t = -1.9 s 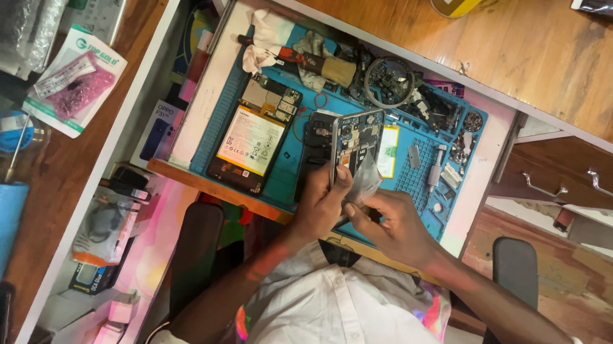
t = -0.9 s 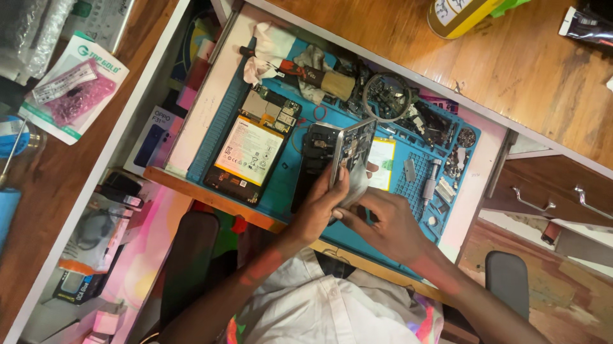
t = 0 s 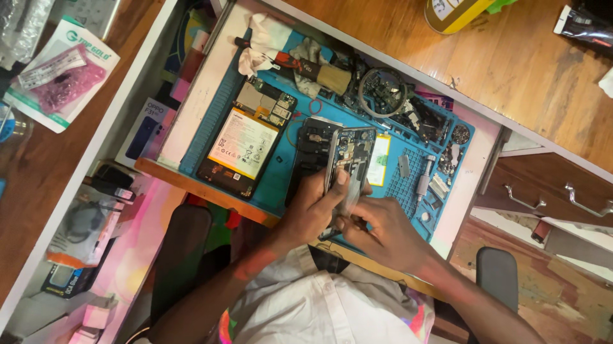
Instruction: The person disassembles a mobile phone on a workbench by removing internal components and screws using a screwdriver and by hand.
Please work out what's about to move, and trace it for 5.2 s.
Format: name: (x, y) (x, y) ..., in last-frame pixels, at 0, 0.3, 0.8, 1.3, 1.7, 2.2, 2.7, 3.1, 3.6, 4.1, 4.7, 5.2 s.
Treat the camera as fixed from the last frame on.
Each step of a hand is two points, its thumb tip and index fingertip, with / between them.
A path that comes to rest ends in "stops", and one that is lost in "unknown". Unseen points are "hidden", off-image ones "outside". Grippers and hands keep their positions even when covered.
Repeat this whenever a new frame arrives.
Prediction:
opened smartphone frame with exposed circuit board: (349, 178) (352, 179) (327, 161) (329, 161) (337, 164) (347, 167) (354, 171) (352, 172) (347, 174) (342, 172) stops
left hand: (344, 175)/(361, 186) (346, 175)/(362, 188) (305, 152)/(323, 161) (317, 149)/(342, 152) (334, 158)/(357, 156) (350, 177)/(357, 165) (358, 194)/(363, 168) (357, 186)/(359, 172) (356, 176)/(360, 172) (349, 169)/(356, 162) (349, 169)/(353, 159) (353, 173)/(356, 161)
right hand: (345, 227)/(344, 223) (347, 229)/(354, 229) (352, 216)/(357, 219) (351, 212)/(350, 205) (352, 211)/(353, 208) (370, 190)/(353, 181) (371, 197)/(365, 190) (373, 194)/(373, 188) (373, 185)/(377, 174) (358, 207)/(371, 159) (360, 199)/(368, 162) (363, 198)/(365, 178)

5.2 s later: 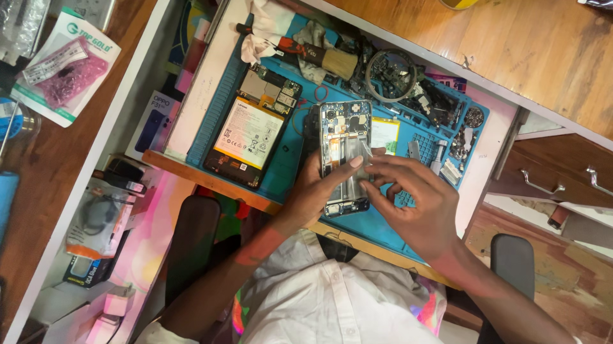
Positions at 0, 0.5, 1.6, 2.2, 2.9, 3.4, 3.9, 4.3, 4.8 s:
opened smartphone frame with exposed circuit board: (345, 158) (345, 158) (336, 158) (324, 150) (318, 146) (339, 159) (351, 165) (348, 165) (347, 171)
left hand: (357, 162)/(361, 149) (355, 162)/(360, 148) (346, 157)/(352, 159) (334, 143)/(339, 146) (321, 133)/(338, 125) (342, 152)/(350, 149) (336, 139)/(324, 115) (334, 148)/(335, 133) (320, 150)/(332, 142)
right hand: (367, 187)/(368, 166) (365, 187)/(365, 170) (359, 193)/(361, 156) (340, 222)/(335, 183) (336, 226)/(331, 191) (367, 186)/(376, 159) (368, 185)/(364, 151) (366, 189)/(368, 150) (364, 192)/(368, 152)

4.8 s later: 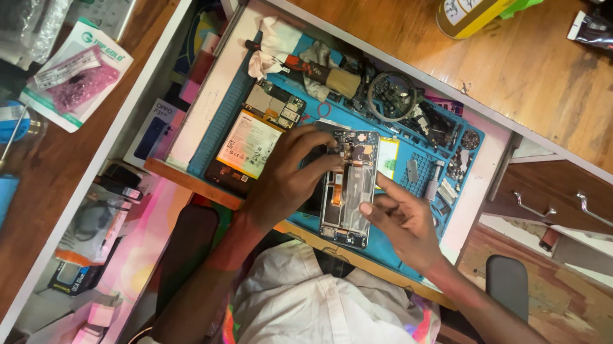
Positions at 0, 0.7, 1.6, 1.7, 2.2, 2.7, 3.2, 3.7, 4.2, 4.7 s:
opened smartphone frame with exposed circuit board: (349, 188) (353, 183) (349, 193) (349, 193) (350, 190) (356, 192) (365, 203) (373, 196) (392, 181) (393, 182)
left hand: (324, 167)/(336, 160) (329, 168)/(340, 160) (333, 166)/(339, 153) (334, 167)/(337, 158) (335, 174)/(352, 157) (336, 177)/(342, 164) (355, 187)/(359, 176) (356, 198)/(357, 193) (370, 229)/(371, 222) (373, 235)/(377, 231)
right hand: (364, 209)/(369, 170) (366, 210)/(378, 168) (358, 221)/(366, 181) (360, 219)/(368, 180) (368, 217)/(373, 177) (375, 208)/(378, 176) (375, 190)/(366, 180) (383, 185)/(374, 173) (402, 170)/(396, 157) (405, 172)/(399, 158)

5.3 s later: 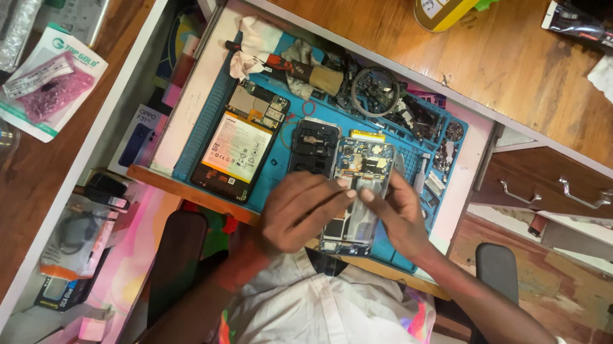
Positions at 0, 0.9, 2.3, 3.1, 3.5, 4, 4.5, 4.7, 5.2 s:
opened smartphone frame with exposed circuit board: (356, 196) (352, 195) (366, 180) (366, 184) (364, 180) (365, 182) (369, 185) (369, 185) (361, 186)
left hand: (341, 209)/(346, 190) (333, 178)/(314, 123) (342, 179)/(336, 132) (331, 190)/(334, 145) (334, 191)/(332, 144) (353, 197)/(344, 139) (353, 209)/(340, 126) (350, 205)/(338, 127) (346, 194)/(335, 130)
right hand: (366, 193)/(362, 174) (363, 193)/(356, 172) (382, 174)/(377, 156) (375, 199)/(374, 184) (372, 196)/(369, 185) (387, 175)/(373, 157) (395, 176)/(378, 159) (393, 179)/(378, 158) (384, 180)/(368, 163)

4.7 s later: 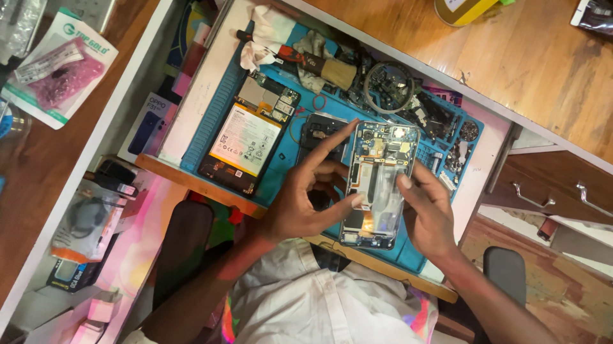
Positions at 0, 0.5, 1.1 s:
opened smartphone frame with exposed circuit board: (378, 184) (371, 185) (354, 193)
left hand: (359, 204)/(350, 123) (355, 192)/(347, 127) (340, 184)/(339, 137)
right hand: (404, 179)/(388, 157) (394, 179)/(378, 161) (377, 185)/(359, 175)

